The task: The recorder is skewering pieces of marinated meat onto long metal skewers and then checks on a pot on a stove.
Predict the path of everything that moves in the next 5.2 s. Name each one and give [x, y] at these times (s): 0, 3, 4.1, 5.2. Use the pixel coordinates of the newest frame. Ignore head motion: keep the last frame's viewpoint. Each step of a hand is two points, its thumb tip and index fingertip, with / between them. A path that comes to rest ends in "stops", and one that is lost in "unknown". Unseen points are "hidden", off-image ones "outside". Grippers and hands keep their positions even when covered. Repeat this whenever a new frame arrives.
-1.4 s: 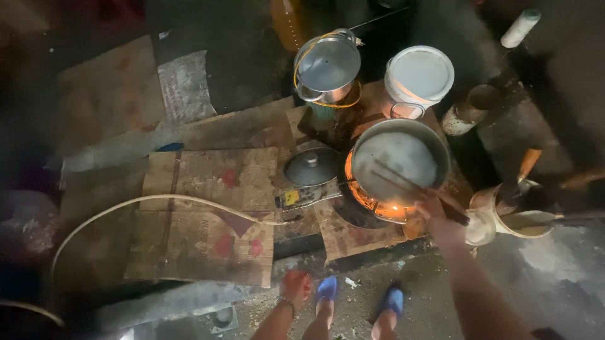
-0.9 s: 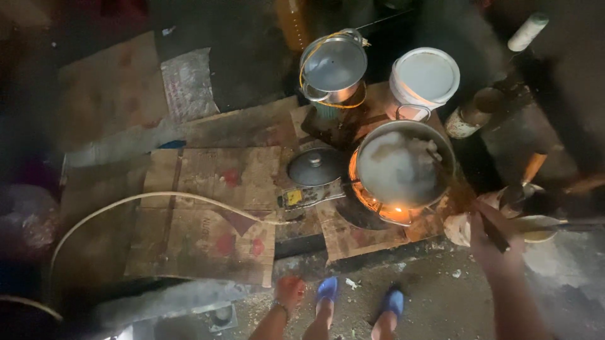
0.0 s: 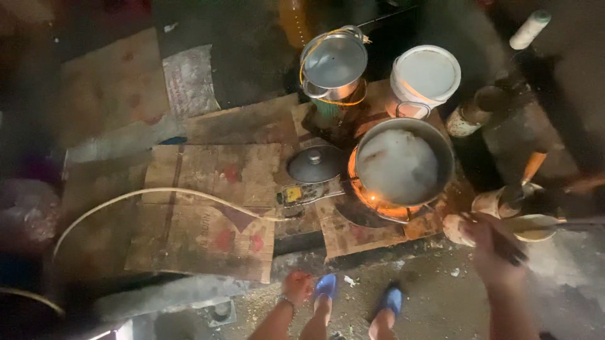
pair of long wooden chopsticks: [487, 231] [289, 255] [347, 210] [388, 220]
round metal pot lid with knob: [316, 163] [316, 163] [316, 163] [382, 180]
left hand: [312, 274]/[310, 274] [303, 254]/[308, 253] [313, 299]/[312, 298] [320, 291]/[322, 292]
right hand: [475, 223]/[471, 216] outside/[355, 308] [350, 231]/[356, 219] [413, 301]/[411, 285]

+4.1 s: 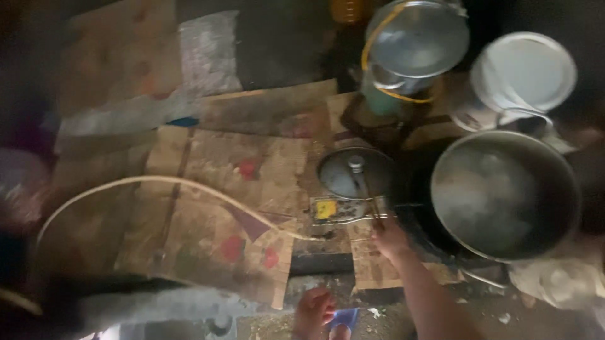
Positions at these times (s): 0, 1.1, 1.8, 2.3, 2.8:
pair of long wooden chopsticks: [371, 204] [419, 222] [428, 216] [421, 172] [421, 179]
round metal pot lid with knob: [356, 173] [413, 179] [431, 177] [431, 163] [431, 163]
left hand: [327, 295]/[327, 293] [335, 286]/[337, 285] [332, 284]/[332, 283] stops
right hand: [373, 228]/[380, 214] [441, 316]/[440, 297] [430, 279]/[446, 257] [400, 241]/[440, 213] [406, 246]/[447, 218]

